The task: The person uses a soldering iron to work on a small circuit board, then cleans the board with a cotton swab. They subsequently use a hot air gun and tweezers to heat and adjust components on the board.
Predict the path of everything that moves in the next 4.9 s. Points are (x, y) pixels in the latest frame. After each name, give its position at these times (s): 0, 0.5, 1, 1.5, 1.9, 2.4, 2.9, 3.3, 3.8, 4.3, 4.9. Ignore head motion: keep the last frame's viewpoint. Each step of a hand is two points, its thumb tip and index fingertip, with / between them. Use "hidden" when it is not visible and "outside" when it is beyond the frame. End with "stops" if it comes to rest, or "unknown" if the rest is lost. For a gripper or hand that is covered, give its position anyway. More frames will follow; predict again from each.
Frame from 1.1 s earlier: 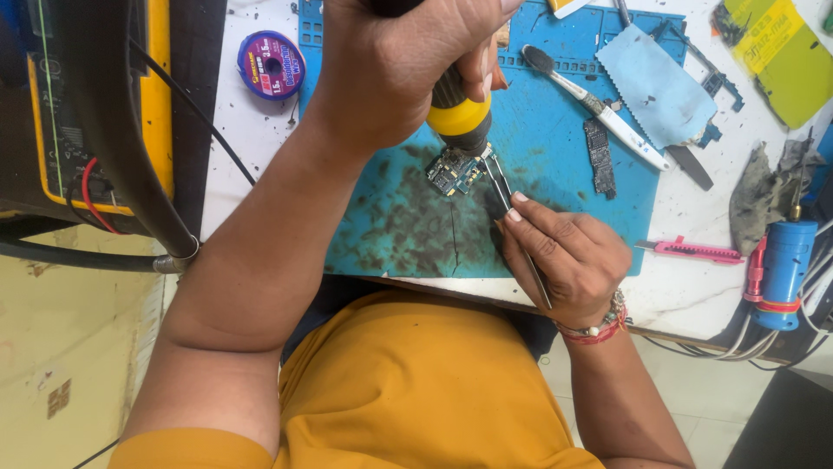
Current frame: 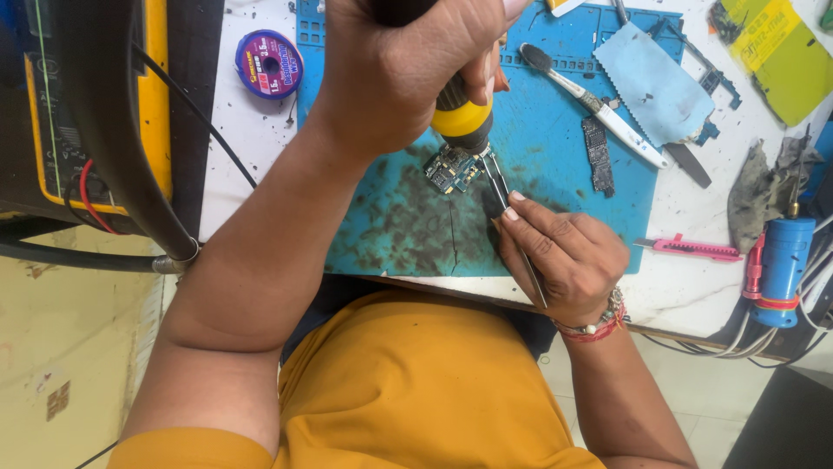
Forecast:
black and yellow hot air gun: (452, 95) (459, 103) (462, 101) (460, 98) (455, 93) (448, 92) (443, 83) (428, 74) (369, 108) outside hidden
metal tweezers: (515, 228) (515, 230) (515, 230) (515, 229) (516, 229) (516, 227) (551, 213) (559, 203) (561, 200) (568, 202) (567, 209)
tiny silver connector: (484, 151) (484, 151) (484, 151) (484, 151) (484, 151) (484, 151) (494, 133) stops
left hand: (508, 22)/(539, 9) (506, 14)/(524, 45) (508, 10)/(538, 17) (509, 20)/(541, 12) (503, 16)/(542, 0) (491, 19)/outside (490, 11)/(499, 23) outside/(454, 40) outside/(339, 80) outside outside
right hand: (505, 221)/(508, 211) (504, 222)/(507, 212) (504, 222)/(507, 212) (505, 222)/(508, 211) (504, 223)/(508, 211) (504, 221)/(514, 210) (532, 198)/(548, 187) (541, 189)/(561, 179) (542, 183)/(562, 173) (549, 187)/(566, 175) (546, 191)/(563, 179)

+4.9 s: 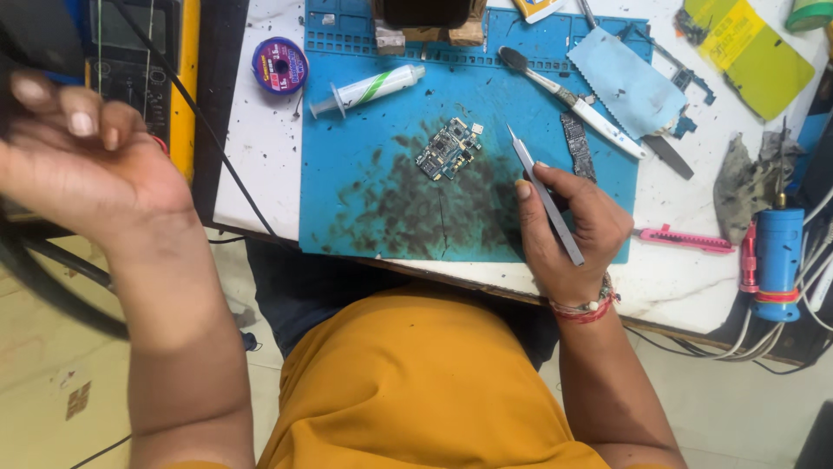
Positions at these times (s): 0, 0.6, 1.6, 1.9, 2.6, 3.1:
left hand: outside/(27, 108) (398, 188)/(375, 151) (428, 199)/(432, 147) (428, 200)/(432, 145) (434, 205)/(428, 147) (373, 145)/(367, 109)

